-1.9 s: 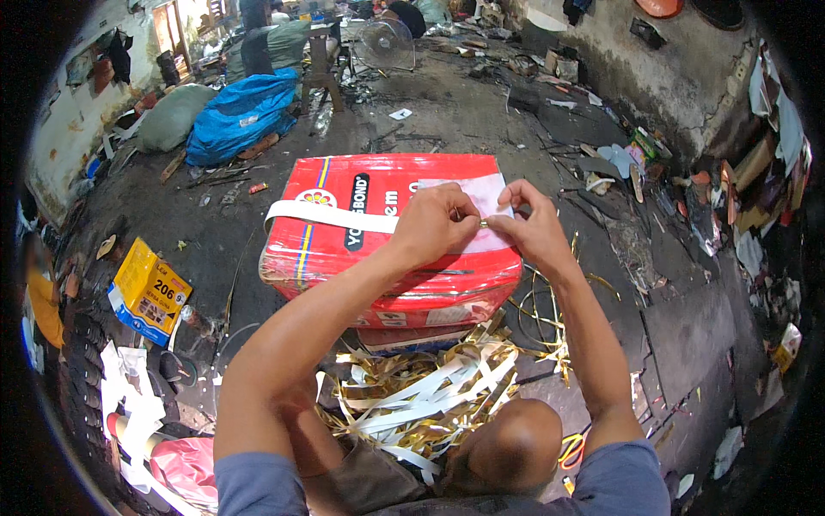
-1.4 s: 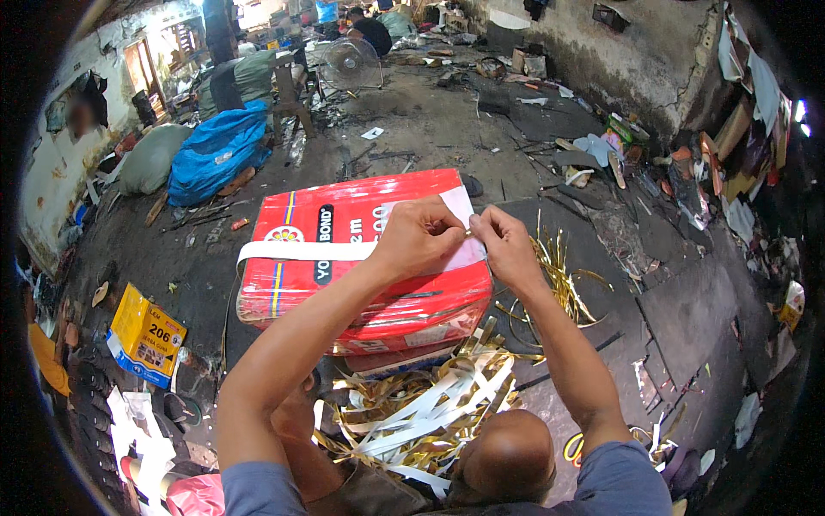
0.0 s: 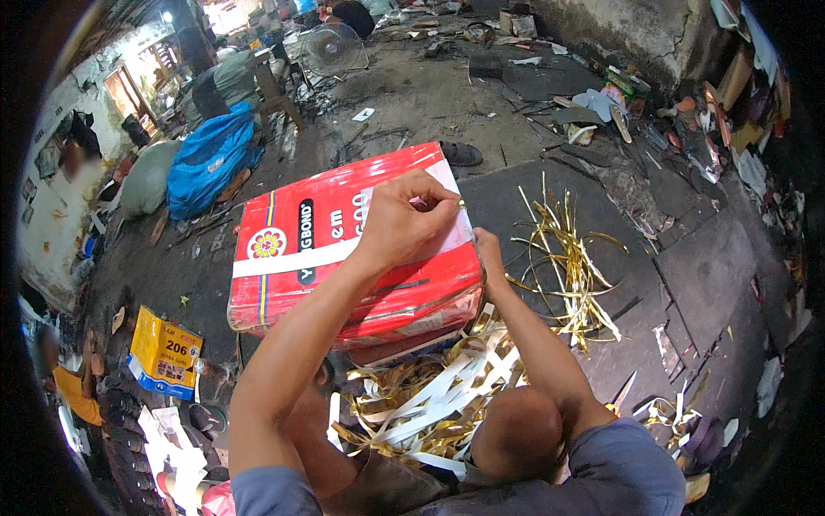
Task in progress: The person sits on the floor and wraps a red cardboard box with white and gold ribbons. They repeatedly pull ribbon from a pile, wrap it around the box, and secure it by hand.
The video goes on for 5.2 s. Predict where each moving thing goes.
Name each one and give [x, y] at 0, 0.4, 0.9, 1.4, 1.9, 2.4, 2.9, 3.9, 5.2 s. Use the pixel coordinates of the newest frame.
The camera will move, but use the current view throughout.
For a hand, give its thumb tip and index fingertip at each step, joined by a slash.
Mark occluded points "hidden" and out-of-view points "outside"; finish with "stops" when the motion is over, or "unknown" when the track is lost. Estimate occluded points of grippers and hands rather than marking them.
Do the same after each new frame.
white and gold ribbon strip: [348, 252] [462, 206] [499, 227] [461, 210] [477, 251] [514, 273] hidden hidden hidden
left hand: [452, 205]/[451, 205] [453, 205]/[453, 205] [441, 206]/[441, 207] [445, 205]/[447, 205] [447, 210]/[453, 201] [442, 221]/[454, 193] [461, 231]/[475, 190] [242, 256]/[237, 231] [438, 221]/[434, 218]
right hand: [462, 236]/[460, 245] [467, 276]/[469, 281] [525, 164]/[518, 168] [456, 195]/[455, 214] [466, 219]/[461, 236] [506, 198]/[505, 212] [498, 337]/[507, 328] [434, 210]/[440, 206] [455, 221]/[456, 207]

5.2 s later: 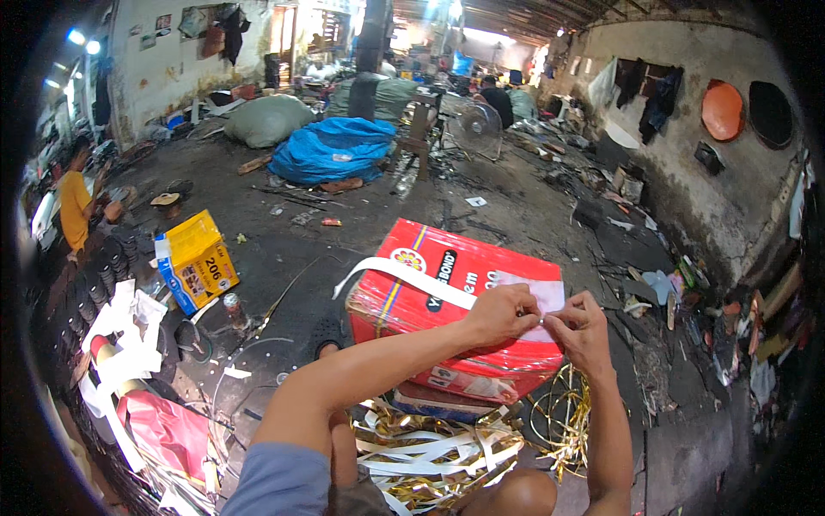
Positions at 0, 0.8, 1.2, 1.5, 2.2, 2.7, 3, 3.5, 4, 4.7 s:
white and gold ribbon strip: [412, 276] [409, 282] [436, 295] [433, 296] [445, 303] [578, 347] [566, 321] [539, 337] [527, 365] [612, 340]
left hand: [537, 320]/[533, 316] [555, 317]/[549, 316] [552, 315]/[547, 316] [551, 316]/[547, 316] [549, 314]/[545, 315] [551, 315]/[546, 315] [548, 314]/[544, 314] [546, 315]/[546, 314] [548, 317]/[550, 316] [583, 267]/[595, 301]
right hand: [547, 325]/[551, 317] [563, 309]/[562, 325] [561, 346]/[548, 357] [560, 281]/[563, 298] [525, 341]/[517, 348] [559, 388]/[553, 392] [584, 286]/[579, 296] [534, 323]/[523, 333] [518, 364]/[513, 368] [638, 325]/[626, 338]

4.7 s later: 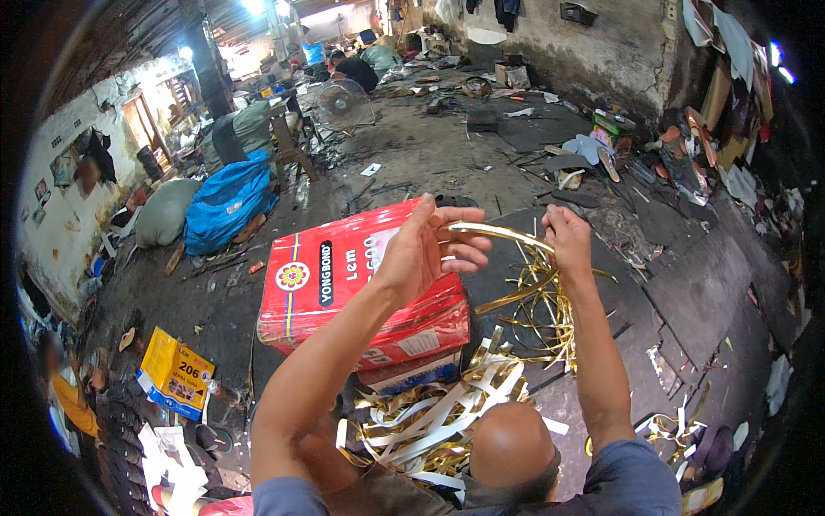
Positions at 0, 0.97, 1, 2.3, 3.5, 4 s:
white and gold ribbon strip: [522, 239] [473, 333] [472, 336] hidden hidden hidden
left hand: [430, 192]/[476, 212] [466, 273]/[462, 238] [464, 272]/[463, 240] [465, 393]/[479, 356] [270, 281]/[263, 266] [432, 261]/[428, 248]
right hand: [550, 206]/[545, 225] [486, 274]/[472, 286] [486, 274]/[472, 287] [465, 400]/[459, 396] [436, 259]/[440, 256] [442, 257]/[444, 245]

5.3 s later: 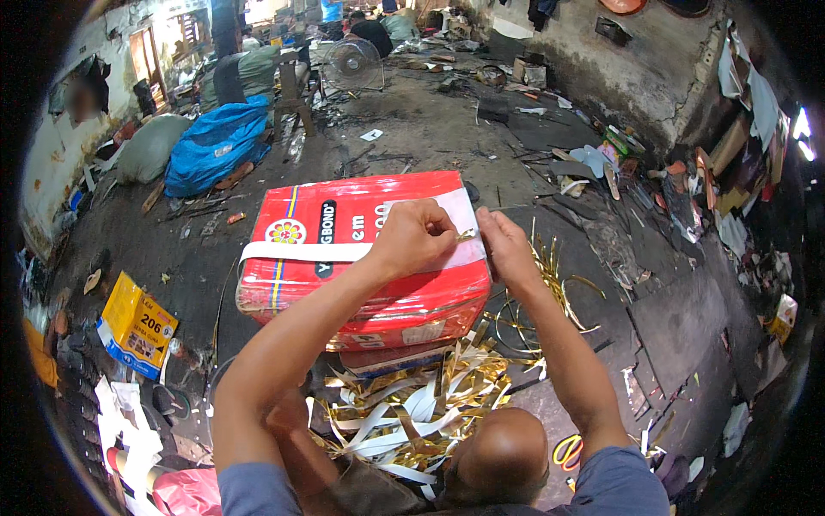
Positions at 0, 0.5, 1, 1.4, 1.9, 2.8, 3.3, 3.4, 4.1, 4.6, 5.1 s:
white and gold ribbon strip: [309, 253] [324, 254] [321, 259] [351, 259] [452, 245] [452, 301] [469, 314] [469, 313] [482, 319] [559, 331] hidden
left hand: [452, 234]/[447, 233] [468, 231]/[467, 232] [467, 231]/[466, 230] [464, 234]/[463, 232] [462, 234]/[463, 232] [457, 237]/[470, 232] [455, 235]/[467, 232] [454, 237]/[463, 232] [481, 256]/[482, 237] [433, 389]/[431, 384] [340, 342]/[338, 336]
right hand: [473, 217]/[478, 238] [485, 223]/[486, 246] [470, 198]/[476, 210] [457, 264]/[454, 271] [449, 306]/[446, 310] [450, 340]/[450, 341] [473, 337]/[476, 338] [474, 338]/[477, 339] [488, 338]/[495, 335] [595, 321]/[594, 323] [424, 404]/[414, 396]

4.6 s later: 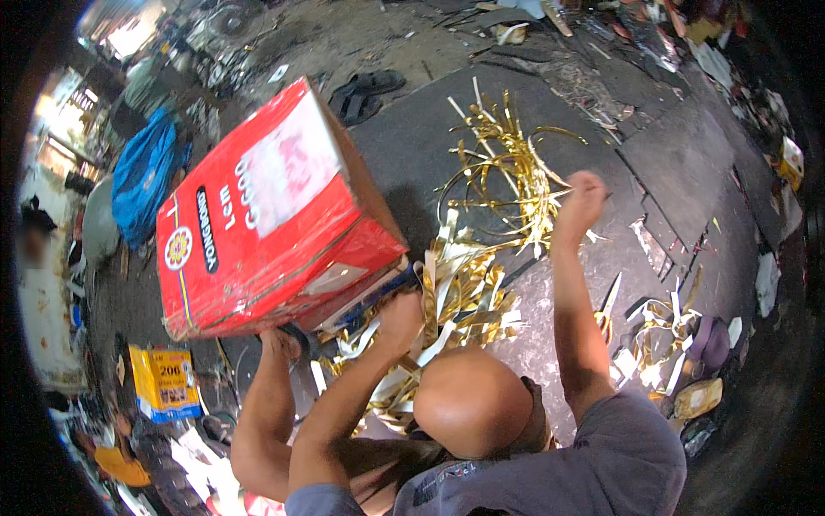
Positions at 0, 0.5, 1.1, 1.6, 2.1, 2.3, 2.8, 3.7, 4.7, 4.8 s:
white and gold ribbon strip: hidden [307, 345] [262, 369] [179, 253] [199, 257] [216, 256] [202, 263] [200, 260] [200, 264] [220, 255]
left hand: [419, 308]/[415, 303] [236, 345]/[238, 336] [147, 362]/[147, 353] [129, 311]/[131, 319] [273, 180]/[258, 142] [316, 179]/[310, 158] [313, 183]/[306, 171] [325, 177]/[318, 168] [325, 156]/[323, 157] [331, 150]/[329, 153]
right hand: [576, 178]/[575, 180] [364, 366]/[359, 353] [377, 366]/[318, 285] [278, 185]/[291, 189] [313, 179]/[334, 171] [332, 163]/[347, 141] [336, 170]/[333, 154] [339, 168]/[337, 154] [338, 126]/[360, 139] [334, 124]/[359, 137]

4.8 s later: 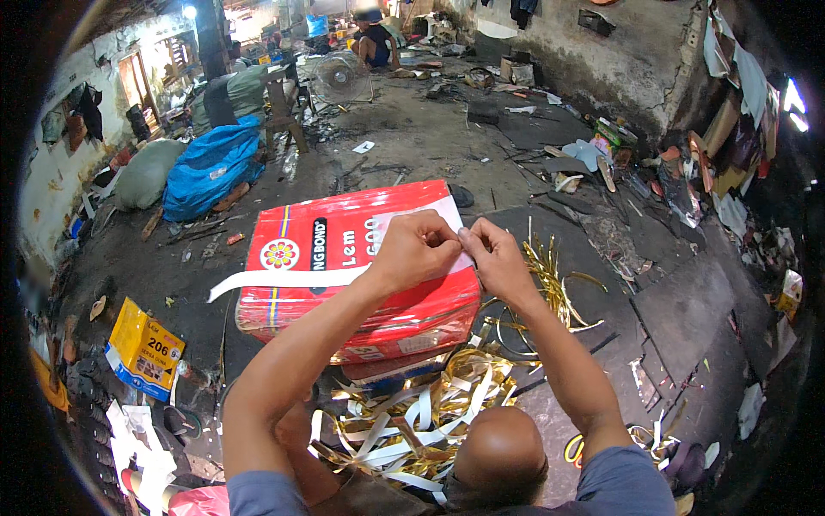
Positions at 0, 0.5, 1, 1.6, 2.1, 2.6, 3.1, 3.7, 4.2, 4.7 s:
white and gold ribbon strip: [322, 279] [335, 276] [341, 277] [451, 254] [465, 243] [460, 275] [467, 308] [466, 320] [464, 325] [483, 331]
left hand: [455, 245]/[450, 246] [464, 243]/[459, 244] [456, 245]/[455, 246] [453, 243]/[450, 244] [451, 242]/[450, 245] [450, 244]/[449, 244] [447, 246]/[458, 239] [443, 254]/[458, 244] [429, 264]/[447, 248] [450, 273]/[463, 230]
right hand: [464, 227]/[474, 244] [486, 233]/[479, 257] [463, 214]/[465, 230] [454, 299]/[452, 305] [475, 198]/[478, 211] [454, 267]/[445, 279] [452, 284]/[449, 295] [452, 294]/[449, 298] [454, 290]/[451, 301] [477, 289]/[474, 301]

